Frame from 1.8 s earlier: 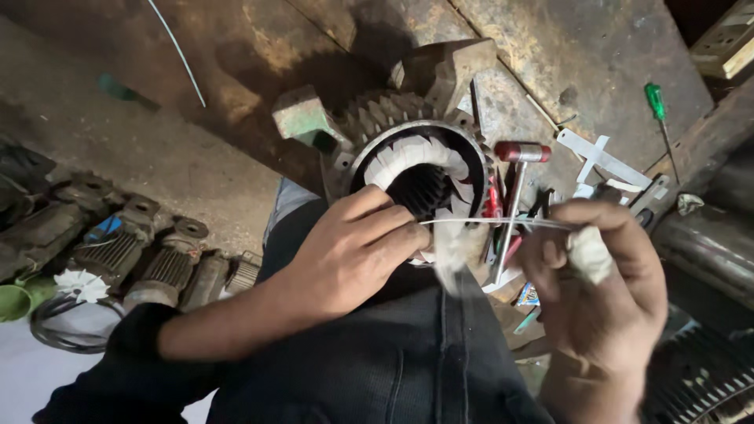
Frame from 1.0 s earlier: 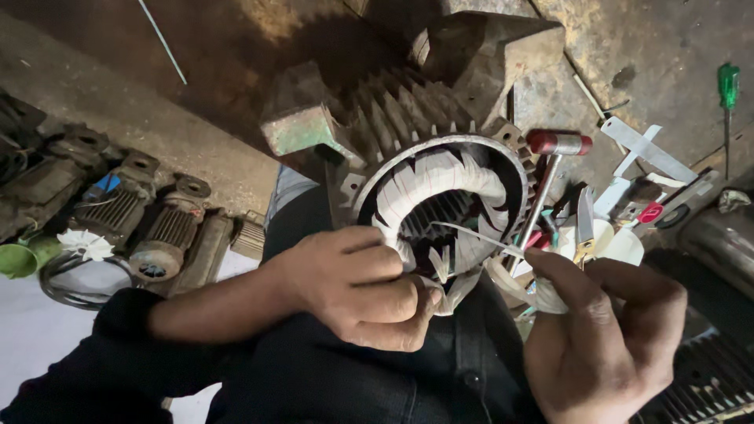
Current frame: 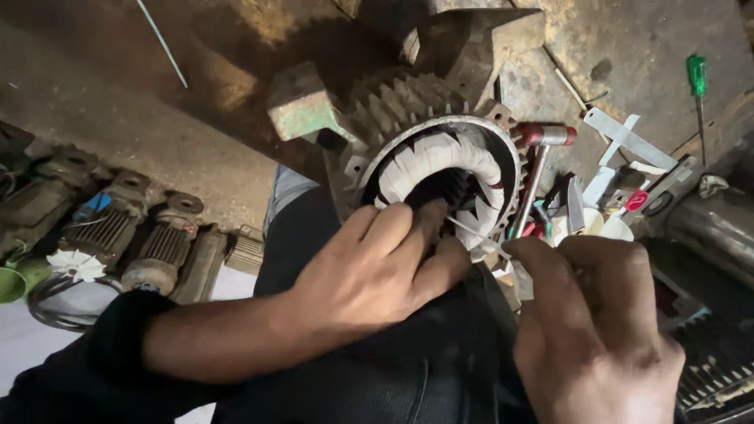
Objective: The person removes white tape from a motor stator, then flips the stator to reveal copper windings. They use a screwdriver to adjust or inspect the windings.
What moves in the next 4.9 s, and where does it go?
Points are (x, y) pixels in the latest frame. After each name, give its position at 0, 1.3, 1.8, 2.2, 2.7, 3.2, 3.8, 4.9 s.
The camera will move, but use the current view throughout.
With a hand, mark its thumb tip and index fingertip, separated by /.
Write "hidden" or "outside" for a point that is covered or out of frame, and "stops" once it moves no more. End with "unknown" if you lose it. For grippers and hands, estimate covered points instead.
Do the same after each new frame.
finned motor stator with white-taped windings: (430, 177) (433, 166) (433, 167) (432, 166) (423, 153) (435, 148) (443, 145) (450, 172)
white cloth tape strip: (509, 269) (435, 262) (438, 273) (436, 287) (434, 304) (430, 349) (476, 344) outside
thin white wire lacing needle: (477, 234) hidden hidden hidden hidden hidden hidden (586, 418)
left hand: (437, 258)/(445, 239) (413, 259)/(410, 273) (416, 261)/(412, 272) (414, 261)/(406, 269) (415, 295)/(423, 297) (417, 329)/(430, 340) (459, 354)/(456, 372) (524, 419)/(504, 402)
right hand: (546, 294)/(516, 239) (464, 211)/(444, 196) (458, 234)/(430, 207) (441, 221)/(436, 223) (433, 253)/(433, 253) (456, 308)/(454, 304) (471, 284)/(469, 277) (472, 367)/(495, 370)

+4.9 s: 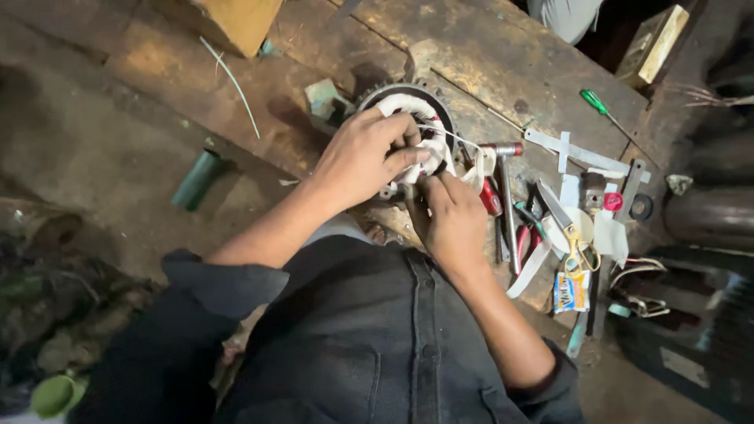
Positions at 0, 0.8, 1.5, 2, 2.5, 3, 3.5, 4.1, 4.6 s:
finned motor stator with white-taped windings: (401, 135) (394, 132) (386, 148) stops
white cloth tape strip: (454, 167) (396, 98) (378, 126) (380, 120) (376, 175) (370, 286) (304, 171) (432, 284) (434, 217)
thin white wire lacing needle: (454, 135) hidden hidden hidden (384, 175) (396, 277) (445, 262) (487, 256) (472, 214)
left hand: (425, 155)/(407, 142) (398, 129)/(399, 110) (360, 151)/(360, 126) (354, 159)/(352, 142) (357, 162)/(371, 136) (376, 254)/(392, 243) (159, 108)/(162, 115) (450, 248)/(431, 239) (509, 264)/(506, 251)
right hand: (417, 197)/(429, 187) (483, 296)/(493, 257) (407, 217)/(397, 196) (419, 193)/(424, 186) (384, 209)/(376, 207) (384, 264)/(389, 245) (450, 243)/(452, 225) (525, 284)/(526, 268) (514, 280)/(518, 272)

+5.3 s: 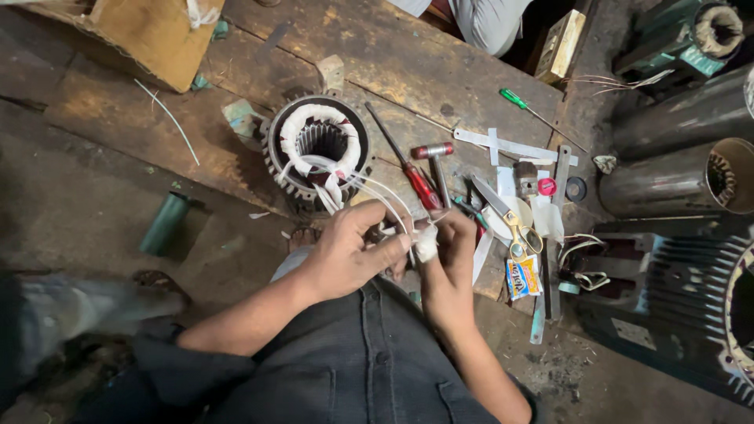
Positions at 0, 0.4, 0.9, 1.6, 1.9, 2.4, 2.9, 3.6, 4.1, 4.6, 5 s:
white cloth tape strip: (320, 183) (372, 258) (336, 209) (313, 162) (295, 144) (296, 151) (298, 163) (294, 173) (294, 168) (297, 172) (307, 157)
thin white wire lacing needle: (379, 191) (350, 153) (430, 264) (368, 153) (320, 165) (299, 175) (337, 168) (329, 169) (289, 167) (300, 183) (309, 160)
left hand: (405, 240)/(405, 233) (360, 174)/(370, 174) (410, 270)/(404, 255) (283, 184)/(305, 166) (277, 174)/(287, 161) (261, 177)/(271, 161) (284, 182)/(292, 167) (274, 174)/(277, 157) (267, 176)/(280, 158) (274, 171)/(289, 153) (276, 158)/(279, 144)
right hand: (427, 238)/(433, 221) (411, 293)/(406, 292) (531, 222)/(511, 221) (384, 177)/(380, 163) (326, 195)/(331, 175) (309, 198)/(313, 187) (323, 192)/(329, 183) (305, 202)/(309, 206) (296, 194)/(298, 163) (300, 183)/(308, 172) (324, 160)/(325, 152)

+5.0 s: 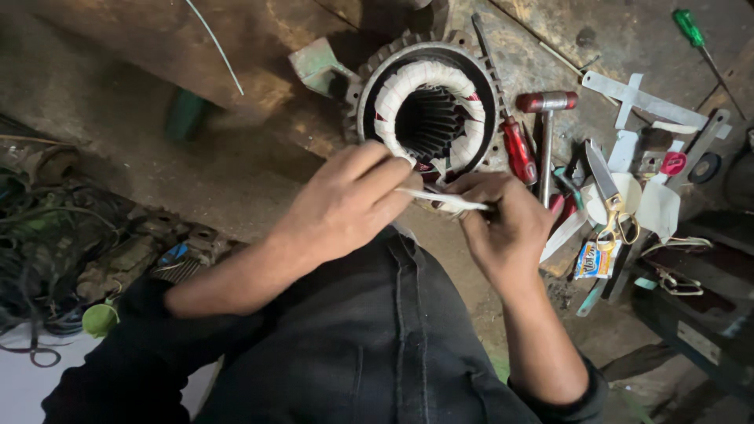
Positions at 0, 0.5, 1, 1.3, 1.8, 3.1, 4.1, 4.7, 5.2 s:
finned motor stator with white-taped windings: (425, 115) (425, 115) (425, 115) (425, 115) (428, 112) (423, 89) stops
white cloth tape strip: (445, 203) (437, 188) (436, 195) (433, 197) (437, 191) (448, 113) (425, 104) (417, 120) (416, 128)
thin white wire lacing needle: (442, 198) (427, 154) (431, 158) (423, 174) (435, 136) (445, 84) hidden hidden hidden
left hand: (405, 201)/(412, 184) (415, 185)/(416, 159) (403, 175)/(415, 151) (401, 178)/(405, 164) (431, 167)/(427, 124) (413, 117)/(406, 127) (404, 115)/(395, 128) stops
right hand: (461, 198)/(469, 197) (454, 173)/(467, 159) (460, 172)/(464, 155) (453, 180)/(455, 161) (469, 153)/(464, 127) (491, 111)/(484, 72) (454, 99)/(423, 58) (445, 95)/(428, 71) (441, 114)/(428, 82)

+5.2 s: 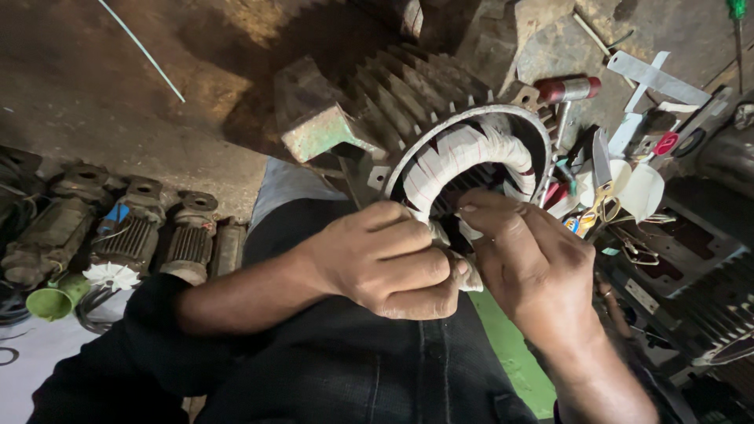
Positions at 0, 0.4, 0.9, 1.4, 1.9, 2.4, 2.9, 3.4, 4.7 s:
finned motor stator with white-taped windings: (455, 167) (453, 165) (454, 166) (456, 164) (454, 161) (462, 155) (458, 157) (456, 154) (449, 247)
white cloth tape strip: (469, 276) (469, 275) (469, 275) (469, 273) (465, 268) (470, 269) (468, 269) (467, 264) (466, 353)
left hand: (453, 258)/(439, 279) (451, 263)/(436, 279) (450, 262)/(434, 277) (452, 261)/(433, 276) (446, 255)/(432, 275) (453, 251)/(433, 269) (449, 256)/(428, 270) (440, 250)/(422, 267) (427, 330)/(432, 326)
right hand: (486, 232)/(480, 211) (486, 227)/(481, 213) (483, 228)/(480, 209) (481, 234)/(473, 207) (477, 224)/(473, 200) (479, 223)/(482, 202) (483, 216)/(482, 194) (488, 214)/(480, 189) (469, 283)/(454, 265)

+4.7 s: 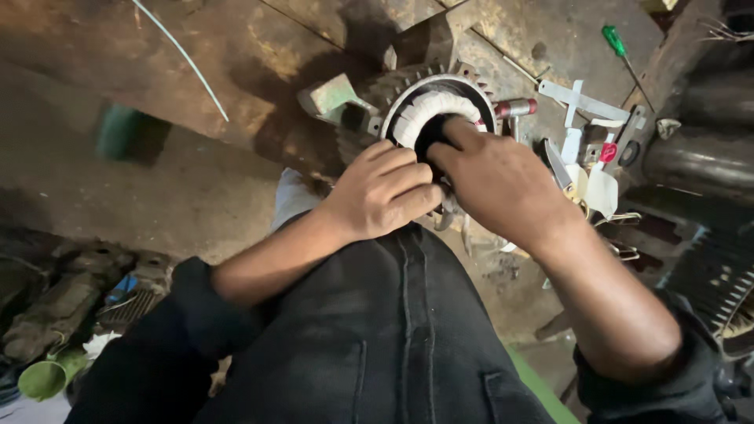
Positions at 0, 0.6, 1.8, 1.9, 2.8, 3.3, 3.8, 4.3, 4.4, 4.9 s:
finned motor stator with white-taped windings: (434, 127) (433, 129) (441, 137) (443, 139) (429, 141) (429, 132) (428, 141) stops
white cloth tape strip: (462, 226) (489, 258) (566, 223) (530, 213) (473, 203) (470, 157) (456, 227) (459, 245) (464, 246) (526, 273)
thin white wire lacing needle: hidden hidden (529, 190) (528, 192) hidden hidden (503, 277) (430, 225) (438, 225) (499, 270)
left hand: (429, 208)/(431, 194) (433, 209)/(430, 205) (506, 216)/(491, 202) (510, 217)/(493, 204) (493, 208)/(466, 194) (474, 180)/(462, 166) (484, 196)/(475, 175) (463, 232)/(490, 198) (469, 231)/(486, 200) (478, 234)/(482, 221)
right hand: (455, 172)/(442, 161) (446, 173)/(441, 173) (534, 252)/(552, 245) (484, 249)/(502, 243) (488, 261)/(482, 259) (465, 262)/(453, 251) (548, 320)/(558, 293) (444, 221)/(467, 189) (450, 231)/(468, 198) (524, 306)/(501, 295)

